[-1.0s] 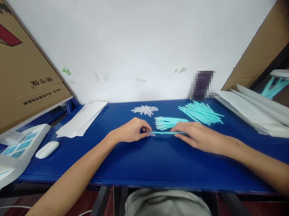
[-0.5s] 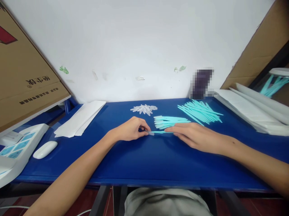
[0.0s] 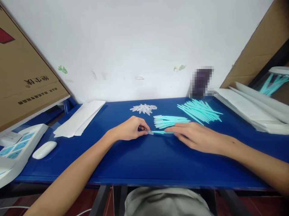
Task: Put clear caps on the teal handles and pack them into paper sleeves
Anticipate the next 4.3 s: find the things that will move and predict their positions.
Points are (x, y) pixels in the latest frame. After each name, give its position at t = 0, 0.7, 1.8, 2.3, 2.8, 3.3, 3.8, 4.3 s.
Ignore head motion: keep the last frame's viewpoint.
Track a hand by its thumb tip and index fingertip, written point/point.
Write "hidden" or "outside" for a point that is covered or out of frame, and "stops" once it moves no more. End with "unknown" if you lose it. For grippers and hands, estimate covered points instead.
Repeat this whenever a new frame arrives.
clear cap: (150, 133) (151, 133) (155, 131) (160, 134) hidden hidden hidden hidden
bunch of capped teal handles: (170, 121) (170, 121) (167, 121) (170, 123) (171, 124) (170, 126) (170, 128) (177, 118)
left hand: (148, 134)/(151, 134) (149, 134)/(151, 134) (160, 134)/(162, 129) unknown
right hand: (178, 135)/(164, 133) (177, 135)/(163, 134) (173, 132)/(171, 132) (177, 130)/(168, 115) (177, 131)/(172, 120) (178, 133)/(176, 128) (179, 133)/(171, 126) (173, 131)/(175, 131)

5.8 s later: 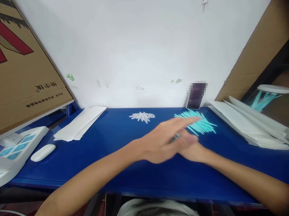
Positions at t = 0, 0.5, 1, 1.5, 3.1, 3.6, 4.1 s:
bunch of capped teal handles: hidden (181, 125) (190, 124) (182, 121) hidden hidden hidden
white paper sleeve: (86, 122) (87, 120) (93, 95) hidden (153, 125) (208, 121) (241, 118)
left hand: (191, 133)/(200, 119) (100, 115)/(88, 108) (104, 95)/(83, 81) unknown

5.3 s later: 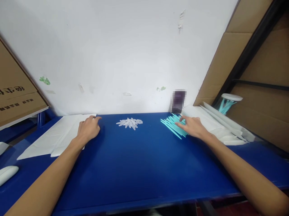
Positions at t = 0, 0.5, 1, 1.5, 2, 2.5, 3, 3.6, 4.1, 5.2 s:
bunch of teal handles: (173, 127) (171, 124) (171, 123) (150, 142) (144, 150) (143, 152) (143, 155) (144, 158) stops
left hand: (98, 125)/(102, 119) (126, 129)/(129, 129) (131, 136)/(134, 137) (128, 131)/(132, 130) (141, 159)/(145, 142) (142, 162)/(147, 142) (138, 145)/(145, 140) (137, 145)/(145, 140) (135, 143)/(143, 139) (134, 139)/(143, 137)
right hand: (175, 122)/(180, 123) (172, 128)/(179, 126) (172, 127)/(178, 128) (155, 147)/(152, 141) (149, 149)/(143, 138) (150, 157)/(142, 138) (149, 150)/(141, 136) (150, 150)/(142, 138) (148, 145)/(143, 138) (148, 148)/(144, 147)

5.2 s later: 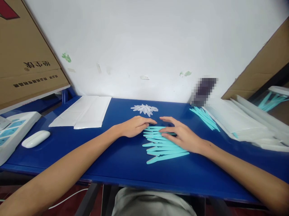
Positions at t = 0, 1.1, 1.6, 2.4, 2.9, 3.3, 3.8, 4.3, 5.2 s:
teal handle: hidden hidden hidden (156, 128) (159, 127) (163, 122) (168, 120) (167, 116) (168, 114)
clear cap: hidden hidden hidden hidden (136, 112) (136, 116) (142, 120) (146, 118) (149, 118)
left hand: (150, 124)/(158, 124) (150, 121)/(151, 122) (135, 111)/(133, 105) (135, 113)/(135, 109) (135, 114)/(137, 114) (135, 117)/(136, 117) (141, 121)/(142, 122) (144, 118)/(146, 119) (147, 119)/(149, 119)
right hand: (164, 135)/(158, 133) (169, 131)/(164, 127) (166, 155)/(157, 141) (167, 132)/(160, 131) (167, 129)/(166, 130) (172, 123)/(171, 126) (175, 122)/(176, 126) (174, 119)/(172, 121) (173, 120)/(168, 119)

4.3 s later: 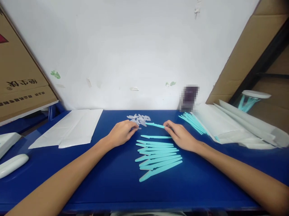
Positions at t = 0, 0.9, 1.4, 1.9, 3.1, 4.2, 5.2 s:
teal handle: (158, 125) (160, 124) (155, 131) (152, 126) (152, 134) (148, 136) (148, 136)
clear cap: (139, 128) (142, 129) (144, 130) (141, 125) (141, 132) (137, 135) (137, 135)
teal handle: (156, 137) (156, 137) (156, 137) (156, 137) (156, 137) (158, 136) (154, 128)
clear cap: hidden hidden hidden hidden hidden (132, 126) (139, 127)
left hand: (136, 130)/(138, 130) (139, 130)/(141, 130) (144, 130)/(145, 130) (137, 126)/(136, 126) (139, 131)/(140, 131) (132, 128)/(134, 128) (139, 128)/(140, 128)
right hand: (165, 128)/(164, 129) (164, 129)/(160, 128) (161, 132)/(154, 130) (216, 132)/(221, 134) (202, 133)/(202, 136) (166, 142)/(174, 142) (166, 130)/(166, 133)

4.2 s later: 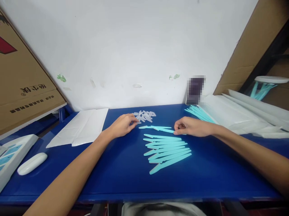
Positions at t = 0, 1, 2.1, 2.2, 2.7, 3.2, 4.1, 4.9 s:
teal handle: (164, 130) (160, 123) (157, 126) (156, 126) (153, 126) stops
clear cap: (138, 122) (145, 123) (146, 126) (144, 126) (142, 127) stops
teal handle: (162, 137) (162, 137) (162, 137) (162, 137) (162, 135) (160, 126) (159, 117) (162, 127)
clear cap: hidden hidden hidden hidden (139, 119) (142, 123) (144, 116) (149, 130)
left hand: (137, 124)/(140, 124) (145, 124)/(146, 124) (147, 124)/(147, 127) (144, 122)/(145, 124) (138, 122)/(142, 121) (138, 125)/(142, 125) (143, 114)/(141, 116) (145, 118)/(145, 121)
right hand: (174, 136)/(181, 136) (172, 123)/(173, 127) (170, 135)/(171, 134) (171, 136)/(171, 137) (174, 137)/(178, 139) (172, 126)/(175, 128) (174, 119)/(173, 118) (170, 125)/(169, 125)

